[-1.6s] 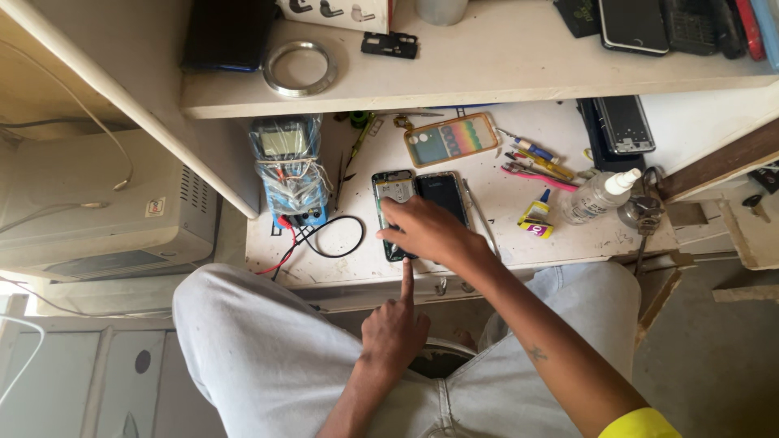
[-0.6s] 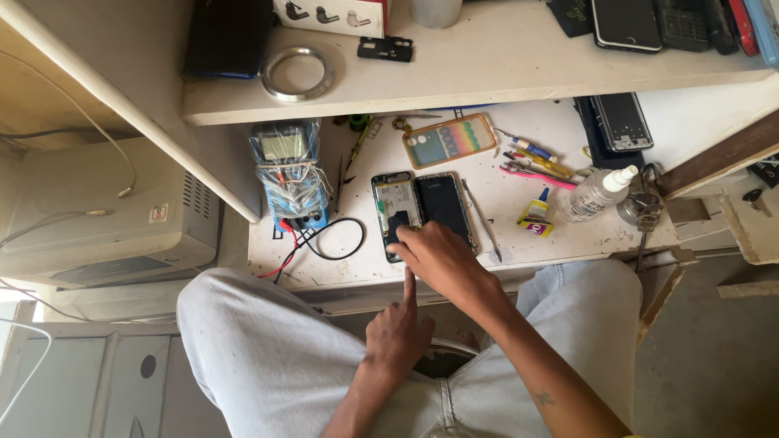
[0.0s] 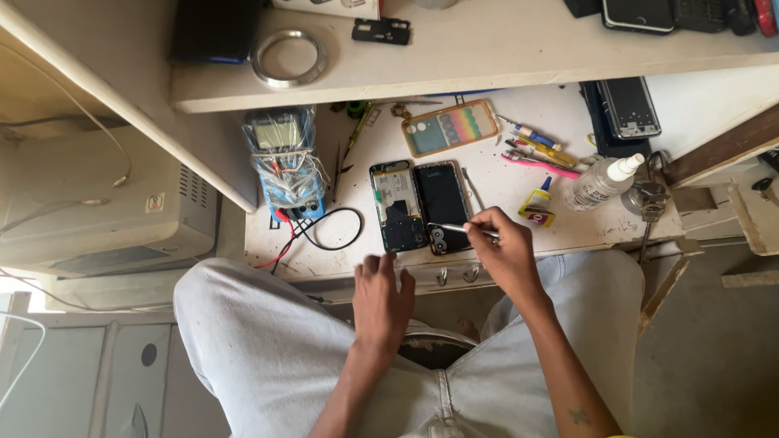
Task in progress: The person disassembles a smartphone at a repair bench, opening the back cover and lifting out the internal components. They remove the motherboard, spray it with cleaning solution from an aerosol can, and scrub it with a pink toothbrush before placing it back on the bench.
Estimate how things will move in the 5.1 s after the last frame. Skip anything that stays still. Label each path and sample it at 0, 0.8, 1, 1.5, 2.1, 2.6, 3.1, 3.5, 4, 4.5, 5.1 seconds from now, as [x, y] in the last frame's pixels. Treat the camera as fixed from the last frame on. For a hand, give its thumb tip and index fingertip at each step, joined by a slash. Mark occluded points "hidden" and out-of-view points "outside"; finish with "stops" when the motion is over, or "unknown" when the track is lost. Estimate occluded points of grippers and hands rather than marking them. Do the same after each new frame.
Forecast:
black plastic motherboard cover: [402, 227] [409, 224] [410, 222] [413, 223] [411, 223] [410, 222] [397, 222] [373, 235] [364, 242] [361, 233] [419, 137]
metal tweezers: [463, 229] [502, 214] [500, 211] [503, 213] [503, 211] [506, 208] stops
left hand: [404, 275]/[391, 257] [406, 250]/[399, 216] [406, 248]/[402, 216] [404, 246]/[395, 221] [403, 246]/[394, 215] [404, 245]/[396, 211] [392, 245]/[384, 214] [370, 257]/[363, 224] [360, 263]/[351, 229] [358, 256]/[350, 221] [416, 159]/[405, 140]
right hand: [468, 229]/[471, 226] [506, 213]/[507, 215] stops

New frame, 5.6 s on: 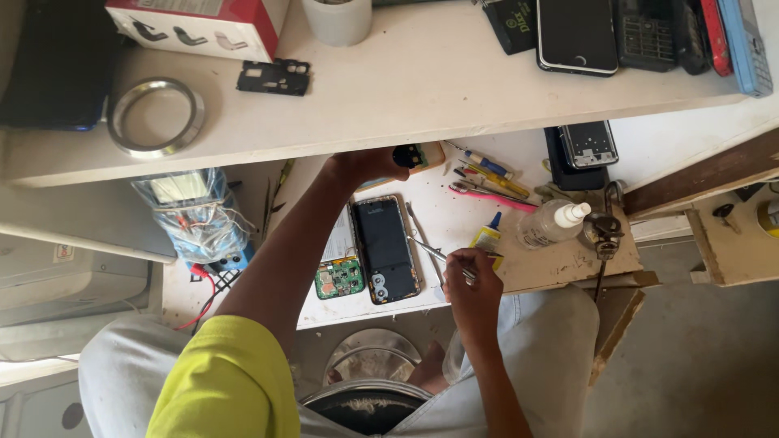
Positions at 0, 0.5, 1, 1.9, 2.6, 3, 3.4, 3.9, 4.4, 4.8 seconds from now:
metal tweezers: [443, 258] [447, 263] [412, 293] [421, 283] [438, 238] [422, 269] stops
flat metal pry tool: [425, 243] [425, 243] [425, 243] [425, 243] [425, 243] [408, 257] [406, 269] [397, 278] [382, 307] [372, 318]
left hand: [405, 177]/[402, 136] [394, 192]/[386, 168] [310, 304]/[306, 290] [333, 347]/[323, 301] [337, 338]/[329, 300] [339, 328]/[331, 300] [343, 331]/[341, 287] [352, 329]/[344, 280] [355, 325]/[340, 276] [356, 325]/[338, 277]
right hand: [450, 260]/[451, 261] [453, 263]/[454, 263] [425, 277]/[427, 276] [437, 272]/[444, 274] [431, 243]/[440, 241] [408, 256]/[409, 259] [403, 268]/[404, 269] [386, 276]/[386, 279] [372, 300]/[380, 309] [364, 318]/[375, 323]

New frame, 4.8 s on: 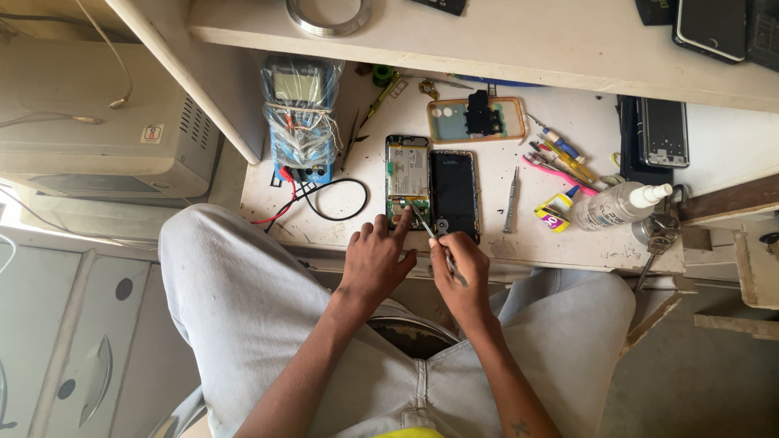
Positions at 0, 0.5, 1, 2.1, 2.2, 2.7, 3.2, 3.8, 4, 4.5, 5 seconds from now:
flat metal pry tool: [438, 243] [423, 249] [430, 252] [423, 252] [421, 255] [425, 256] [429, 239] [417, 256] [416, 258] [418, 251] [462, 229]
right hand: [431, 242]/[440, 248] [430, 264]/[424, 252] [423, 248]/[430, 250] [415, 248]/[423, 252] [413, 251]/[421, 255] [417, 250]/[422, 253] [415, 232]/[427, 241] [408, 252]/[415, 253] [408, 256]/[414, 256] [411, 247]/[415, 247] [455, 226]/[458, 228]

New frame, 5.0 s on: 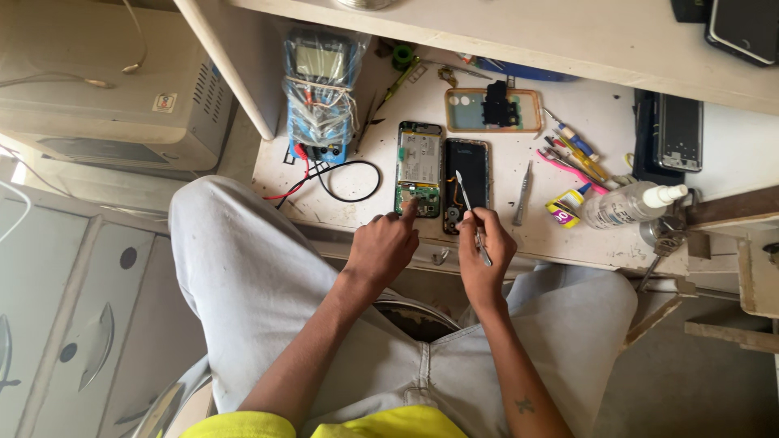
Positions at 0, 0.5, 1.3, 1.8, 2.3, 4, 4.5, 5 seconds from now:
green phone motherboard: [419, 200] [421, 201] [425, 201] [426, 202] [428, 201] [409, 173] stops
flat metal pry tool: [473, 218] [477, 233] [484, 230] [487, 213] [491, 213] hidden hidden hidden
left hand: [409, 234]/[411, 200] [431, 226]/[415, 203] [428, 215]/[410, 191] [432, 223]/[413, 187] [435, 221]/[418, 185] [391, 165]/[400, 180] [393, 169]/[399, 188] [393, 171]/[398, 188]
right hand: [467, 215]/[470, 216] [466, 217]/[458, 209] [476, 212]/[465, 204] [485, 205]/[470, 203] [491, 204]/[474, 203] outside unknown

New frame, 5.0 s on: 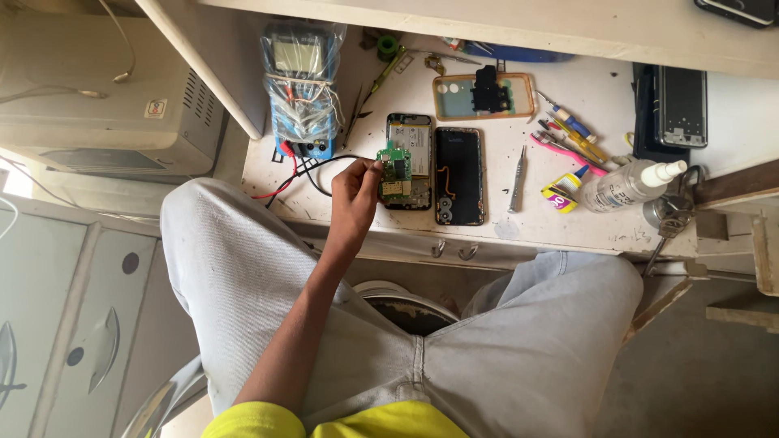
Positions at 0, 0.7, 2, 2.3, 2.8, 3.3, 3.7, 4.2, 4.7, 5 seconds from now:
green phone motherboard: [394, 170] [398, 174] [445, 197] [447, 191] [440, 191] [441, 199] [404, 203] [396, 209] [395, 206] [406, 212]
flat metal pry tool: hidden [508, 202] [491, 173] stops
left hand: [378, 163]/[385, 180] [382, 167]/[385, 185] [422, 192]/[430, 191] [422, 189]/[428, 195] [412, 185]/[423, 191] [416, 198]/[418, 202] [385, 179]/[421, 178] [367, 173]/[419, 187] [362, 169]/[420, 187] [374, 171]/[435, 197]

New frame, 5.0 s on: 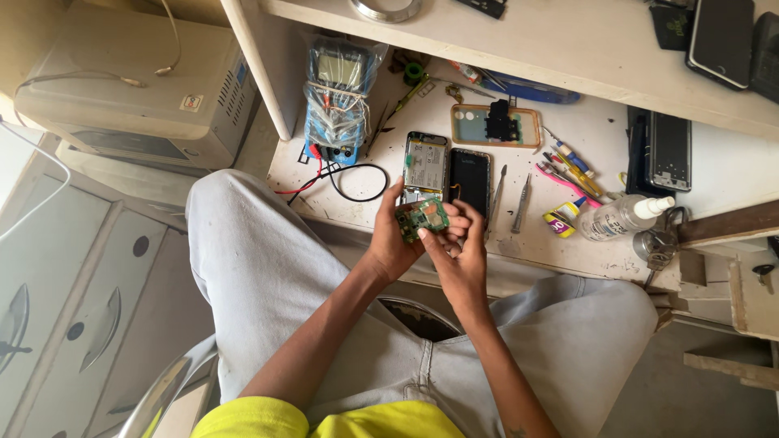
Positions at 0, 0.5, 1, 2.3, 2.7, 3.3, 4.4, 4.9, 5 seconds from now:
green phone motherboard: [422, 219] [429, 222] [428, 219] [414, 218] [399, 213] [405, 197] [417, 194] [427, 204] [426, 204]
yellow aerosol can: outside outside outside outside outside hidden [480, 295] [474, 304] [474, 304]
left hand: [397, 179]/[451, 208] [406, 184]/[449, 205] [402, 179]/[442, 199] [409, 198]/[435, 204] [392, 192]/[419, 200] [389, 174]/[421, 178] [404, 166]/[442, 168] [416, 173]/[455, 181] [416, 174]/[455, 182]
right hand: [425, 233]/[450, 204] [434, 229]/[446, 211] [434, 233]/[447, 208] [431, 231]/[429, 211] [631, 315]/[618, 324] [625, 229]/[641, 223] [447, 264]/[464, 211] [439, 271]/[450, 220] [437, 270]/[448, 219]

